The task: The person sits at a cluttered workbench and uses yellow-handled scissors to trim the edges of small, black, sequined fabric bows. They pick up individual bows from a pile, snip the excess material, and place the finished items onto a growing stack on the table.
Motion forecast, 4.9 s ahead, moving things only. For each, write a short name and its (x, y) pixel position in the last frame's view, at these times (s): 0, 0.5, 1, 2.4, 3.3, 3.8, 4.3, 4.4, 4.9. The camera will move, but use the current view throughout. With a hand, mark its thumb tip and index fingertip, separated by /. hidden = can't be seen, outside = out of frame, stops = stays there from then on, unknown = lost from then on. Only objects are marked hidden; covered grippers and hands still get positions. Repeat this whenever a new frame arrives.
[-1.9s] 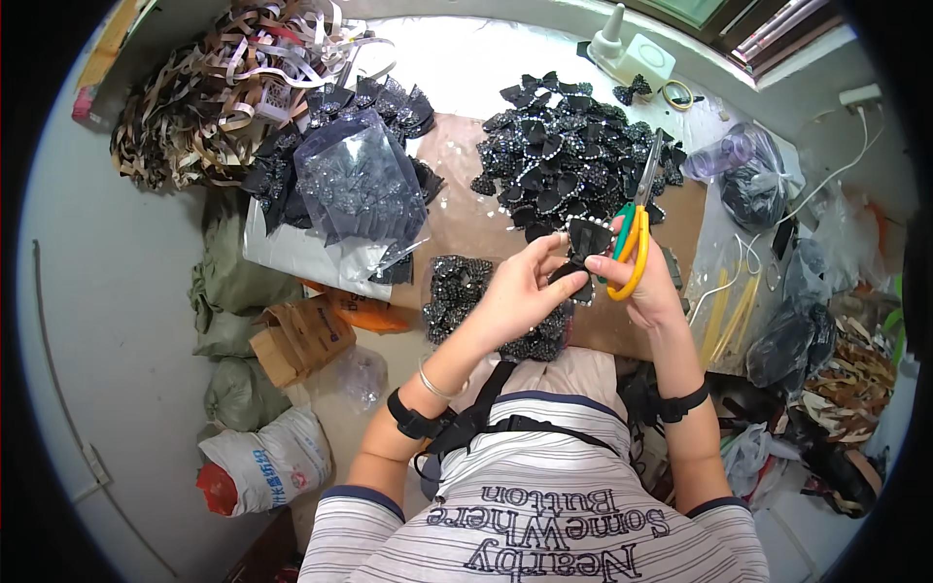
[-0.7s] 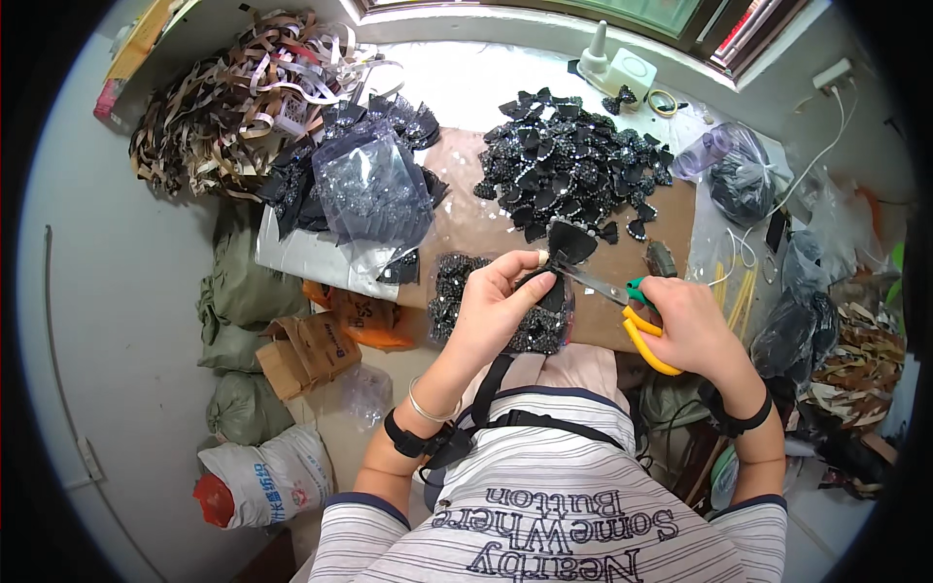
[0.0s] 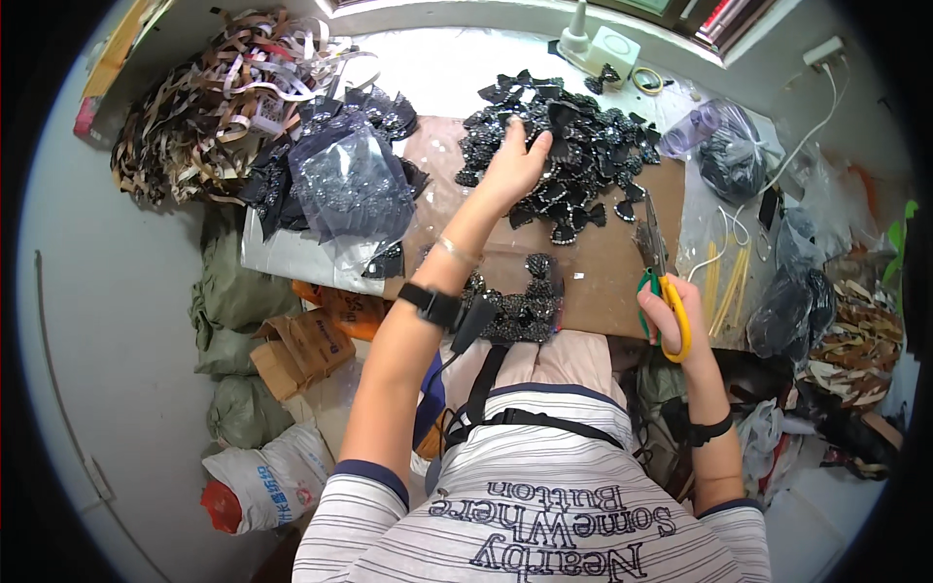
yellow and green handled scissors: (659, 277) (634, 332) (575, 318) (600, 334) (592, 339) (617, 308) (643, 326) (640, 327) (576, 320)
black sequined bow: hidden (534, 276) (511, 287) (507, 291) (515, 300) (535, 198) hidden hidden hidden
black sequined bow: hidden hidden hidden hidden hidden hidden (537, 275) (536, 273) (514, 278)
left hand: (545, 143)/(537, 136) (540, 279)/(517, 263) (512, 305)/(536, 278) (502, 297)/(540, 275) (498, 271)/(552, 270) (504, 170)/(553, 179) (544, 280)/(520, 273) (543, 281)/(522, 270) (485, 258)/(520, 274)
right hand: (641, 295)/(647, 307) (619, 347)/(630, 354) (581, 333)/(597, 323) (602, 358)/(620, 352) (596, 368)/(618, 377) (620, 336)/(644, 355) (630, 351)/(634, 363) (628, 351)/(629, 364) (583, 338)/(596, 330)

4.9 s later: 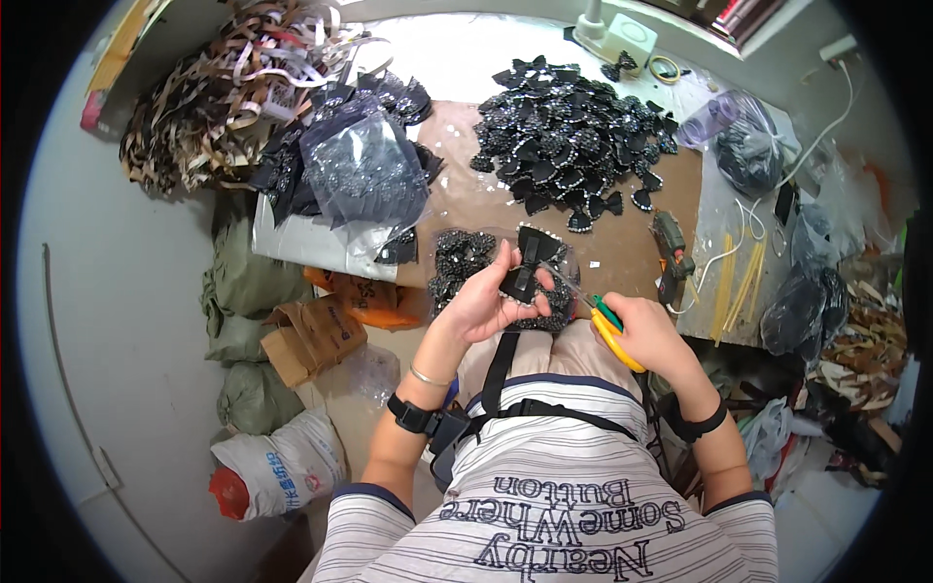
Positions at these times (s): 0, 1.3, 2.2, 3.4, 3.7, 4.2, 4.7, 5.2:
yellow and green handled scissors: (592, 308) (608, 317) (623, 324) (613, 340) (614, 336) (617, 329) (623, 317) (670, 301)
black sequined bow: (529, 264) (541, 290) (545, 292) (529, 287) (534, 287) (540, 283) (554, 269) hidden
left hand: (500, 243)/(536, 259) (498, 244)/(555, 296) (535, 263)/(552, 294) (503, 260)/(561, 273) (507, 264)/(568, 272) (515, 261)/(574, 266) (534, 244)/(588, 249) (560, 198)/(550, 209)
right hand: (598, 327)/(612, 318) (613, 337)/(632, 330) (625, 350)/(638, 348) (618, 372)/(635, 378) (618, 369)/(635, 378) (621, 367)/(639, 372) (621, 344)/(647, 354) (655, 327)/(664, 345)

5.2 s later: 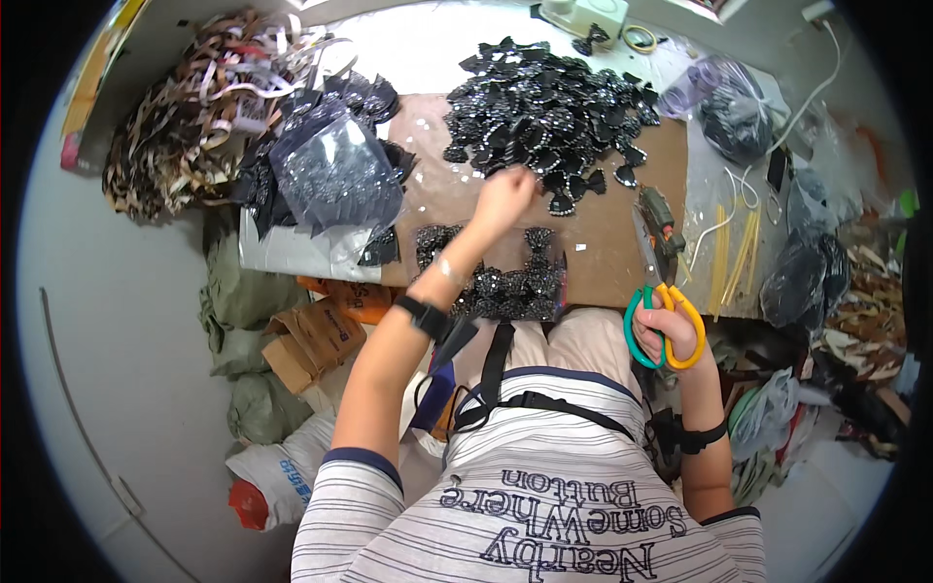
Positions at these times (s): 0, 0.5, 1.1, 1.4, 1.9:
yellow and green handled scissors: (656, 286) (643, 288) (593, 309) (588, 311) (600, 320)
black sequined bow: hidden (522, 284) (512, 292) (514, 303) (514, 311)
left hand: (535, 183)/(527, 195) (527, 293)/(522, 263) (511, 295)/(531, 266) (479, 267)/(541, 268) (472, 267)/(546, 276)
right hand: (642, 315)/(653, 333) (627, 312)/(628, 324) (606, 327)/(623, 305) (599, 330)/(615, 306) (605, 339)/(631, 324)

